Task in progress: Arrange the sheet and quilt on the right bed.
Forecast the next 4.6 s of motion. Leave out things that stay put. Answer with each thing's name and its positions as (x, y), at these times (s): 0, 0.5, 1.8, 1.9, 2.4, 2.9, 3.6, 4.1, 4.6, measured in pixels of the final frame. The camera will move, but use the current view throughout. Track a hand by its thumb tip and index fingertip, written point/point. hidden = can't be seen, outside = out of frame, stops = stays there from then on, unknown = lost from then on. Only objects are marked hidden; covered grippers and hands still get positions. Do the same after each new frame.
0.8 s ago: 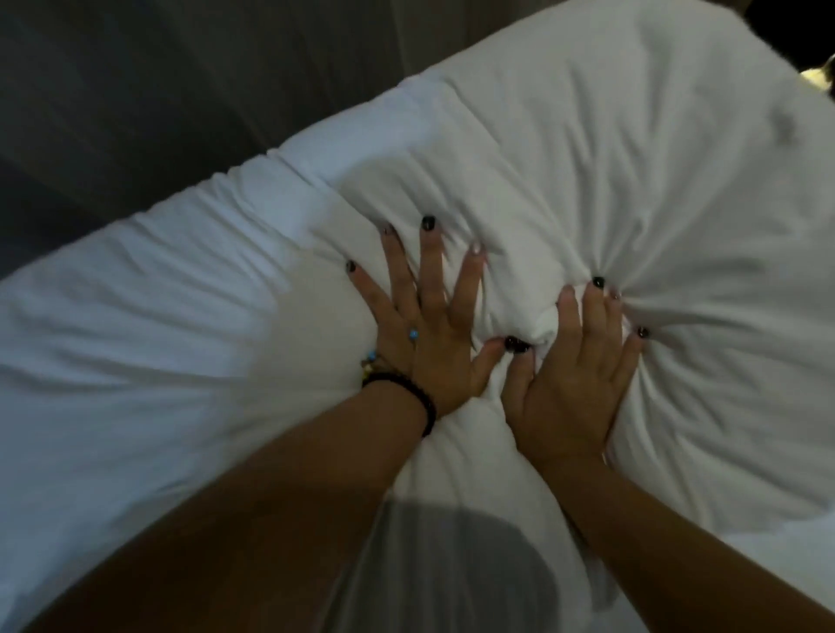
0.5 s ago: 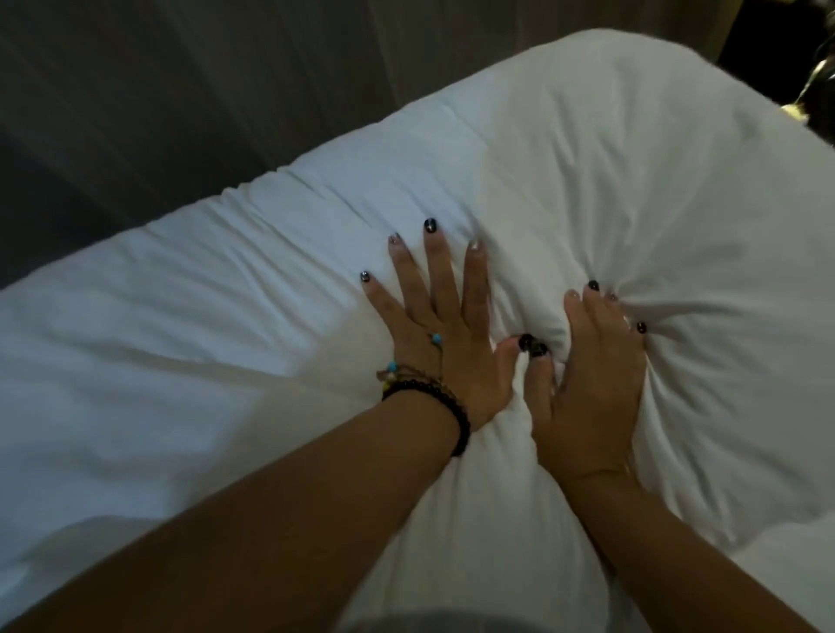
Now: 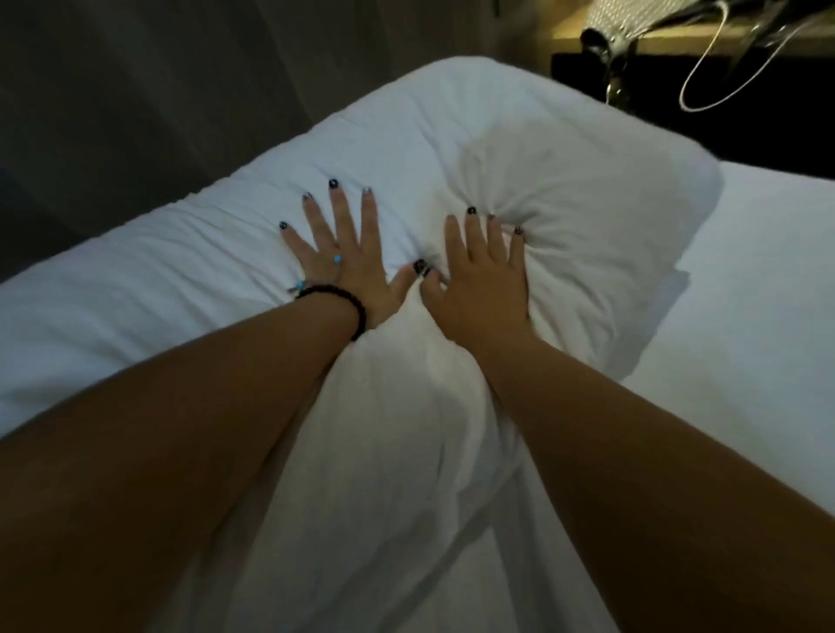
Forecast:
left hand: (420, 262)/(363, 190) (283, 582)/(249, 365) unknown
right hand: (433, 273)/(455, 222) (419, 294)/(465, 231) unknown

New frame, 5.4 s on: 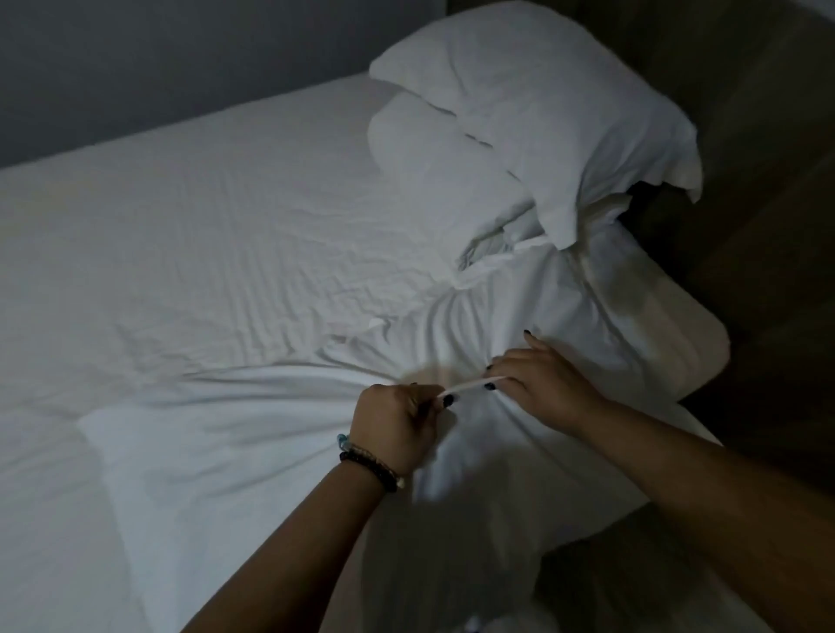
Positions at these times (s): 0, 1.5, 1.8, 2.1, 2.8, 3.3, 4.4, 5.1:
left hand: (441, 393)/(447, 400) outside unknown

